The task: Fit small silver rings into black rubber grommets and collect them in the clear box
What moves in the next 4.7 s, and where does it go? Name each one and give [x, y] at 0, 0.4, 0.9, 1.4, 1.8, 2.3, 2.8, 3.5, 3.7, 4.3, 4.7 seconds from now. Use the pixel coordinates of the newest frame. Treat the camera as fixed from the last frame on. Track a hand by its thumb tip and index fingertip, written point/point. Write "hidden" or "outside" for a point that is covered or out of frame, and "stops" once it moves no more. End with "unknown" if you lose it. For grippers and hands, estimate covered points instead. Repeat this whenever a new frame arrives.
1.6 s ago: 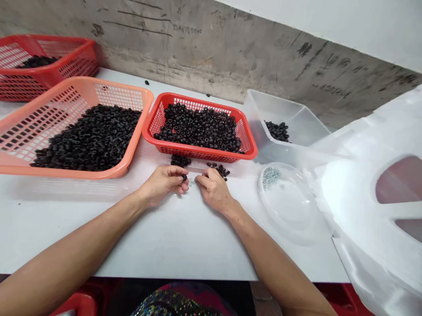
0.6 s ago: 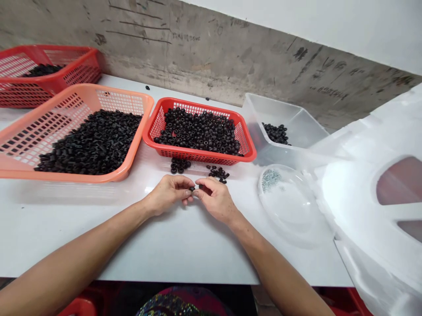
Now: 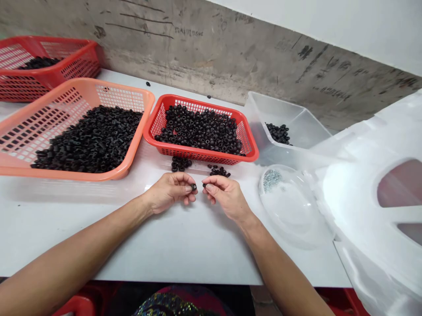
black rubber grommet: [194, 187] [196, 189] [201, 193] [200, 194] [199, 194] [200, 195] [198, 197] stops
small black insert: [204, 186] [207, 188] [208, 192] [205, 193] [203, 195] [203, 195] hidden hidden hidden hidden hidden
left hand: [196, 189]/[195, 184] [201, 191]/[198, 186] [204, 194]/[202, 190] [204, 195]/[200, 191] [201, 196]/[200, 194] [200, 197]/[201, 196] [197, 199]/[199, 200] [198, 201]/[205, 203] [198, 201]/[206, 200] [206, 204]/[211, 197] [204, 200]/[206, 185]
right hand: [206, 186]/[202, 183] [209, 189]/[205, 184] [211, 193]/[208, 191] [209, 194]/[206, 196] [208, 197]/[203, 199] [207, 197]/[203, 198] [204, 198]/[201, 202] [205, 205]/[194, 195] [204, 205]/[193, 197] [198, 207]/[189, 203] [204, 202]/[194, 194]

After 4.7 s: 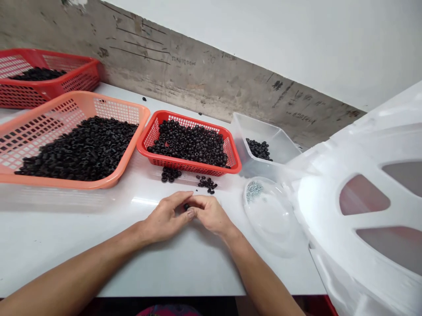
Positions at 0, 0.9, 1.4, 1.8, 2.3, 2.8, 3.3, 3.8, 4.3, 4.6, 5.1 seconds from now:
black rubber grommet: hidden [164, 180] [165, 182] [180, 190] [190, 207] [189, 204] [187, 204] [187, 204] stops
small black insert: hidden hidden hidden hidden hidden hidden [212, 192] [210, 193] [196, 206] stops
left hand: [190, 208]/[193, 194] [164, 183]/[167, 176] [165, 184]/[168, 177] [180, 189]/[181, 186] [191, 204]/[191, 202] [190, 203]/[189, 201] [188, 204]/[186, 201] [190, 204]/[188, 201] [191, 206]/[190, 202] [191, 207]/[191, 203] [191, 208]/[192, 207]
right hand: [190, 210]/[181, 202] [222, 201]/[223, 202] [219, 195]/[215, 197] [211, 194]/[210, 194] [200, 205]/[195, 206] [203, 202]/[195, 196] [216, 194]/[210, 191] [212, 196]/[210, 196] [201, 207]/[196, 208] [201, 207]/[193, 208] [199, 208]/[192, 210]

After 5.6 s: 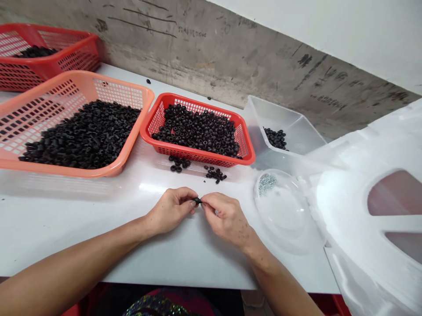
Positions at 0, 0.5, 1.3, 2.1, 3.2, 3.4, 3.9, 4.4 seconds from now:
left hand: [196, 203]/[200, 202] [192, 202]/[200, 203] [192, 199]/[200, 202] [196, 199]/[202, 198] [197, 202]/[203, 207] [197, 203]/[207, 204] [203, 209]/[207, 189] [202, 207]/[206, 186]
right hand: [208, 203]/[200, 209] [203, 204]/[197, 212] [199, 199]/[197, 200] [205, 198]/[200, 199] [202, 203]/[203, 200] [204, 207]/[199, 199] [203, 206]/[194, 196] [198, 203]/[191, 200]

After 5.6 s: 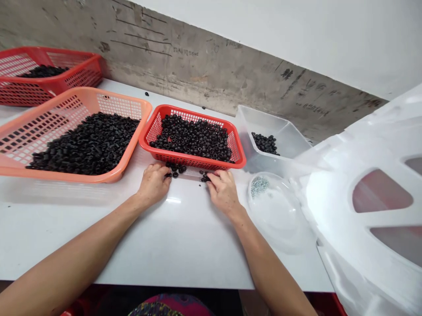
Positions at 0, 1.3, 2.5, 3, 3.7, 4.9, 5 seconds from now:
black rubber grommet: [168, 176] [186, 188] [188, 192] [188, 192] [189, 195] [190, 200] [190, 200]
left hand: [169, 177]/[172, 173] [188, 189]/[188, 184] [190, 193]/[190, 189] [189, 194]/[190, 189] [190, 197]/[190, 192] [187, 200]/[194, 202] [187, 200]/[194, 202]
right hand: [210, 181]/[206, 175] [199, 191]/[193, 190] [198, 192]/[193, 190] [198, 195]/[196, 189] [198, 197]/[194, 196] [195, 201]/[193, 203] [194, 201]/[192, 202]

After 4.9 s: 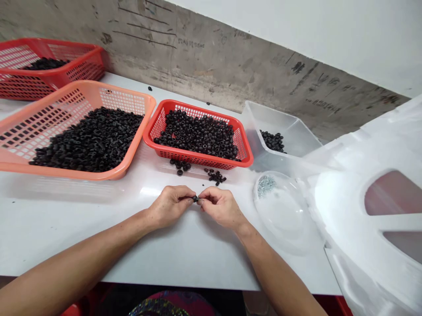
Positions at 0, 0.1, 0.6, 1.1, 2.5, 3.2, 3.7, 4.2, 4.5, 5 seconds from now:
left hand: [192, 199]/[199, 201] [192, 199]/[199, 202] [189, 201]/[195, 204] [192, 200]/[195, 204] [189, 202]/[193, 205] [195, 201]/[204, 200] [200, 204]/[209, 194] [201, 204]/[209, 194] [196, 186]/[197, 183] [198, 186]/[199, 186]
right hand: [201, 201]/[198, 202] [199, 201]/[198, 202] [198, 202]/[196, 208] [197, 199]/[198, 199] [200, 202]/[199, 208] [200, 204]/[187, 197] [196, 204]/[187, 200] [191, 205]/[187, 205] [201, 199]/[190, 194] [204, 198]/[193, 194]

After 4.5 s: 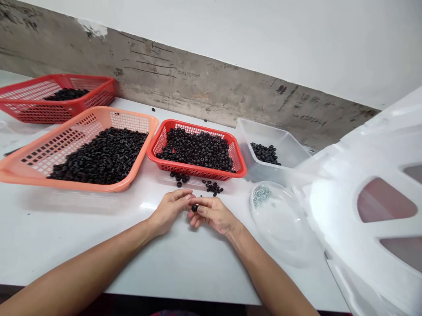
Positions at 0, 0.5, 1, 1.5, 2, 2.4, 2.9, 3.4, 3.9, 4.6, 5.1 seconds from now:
black rubber grommet: [194, 208] [197, 208] [250, 162] hidden hidden hidden hidden hidden hidden hidden hidden
left hand: [193, 196]/[194, 194] [194, 196]/[196, 196] [192, 197]/[193, 196] [192, 197]/[194, 195] [178, 191]/[180, 181] [192, 188]/[191, 179] [185, 186]/[185, 178] [184, 191]/[177, 174] [187, 190]/[181, 180] [183, 187]/[183, 179] [181, 186]/[180, 184]
right hand: [197, 208]/[188, 204] [201, 207]/[191, 204] [244, 169]/[245, 156] [194, 214]/[194, 198] [190, 217]/[188, 201] [190, 219]/[188, 201] [190, 218]/[188, 202] [192, 217]/[189, 201] [263, 195]/[267, 188] [254, 195]/[261, 186] [260, 193]/[260, 193]

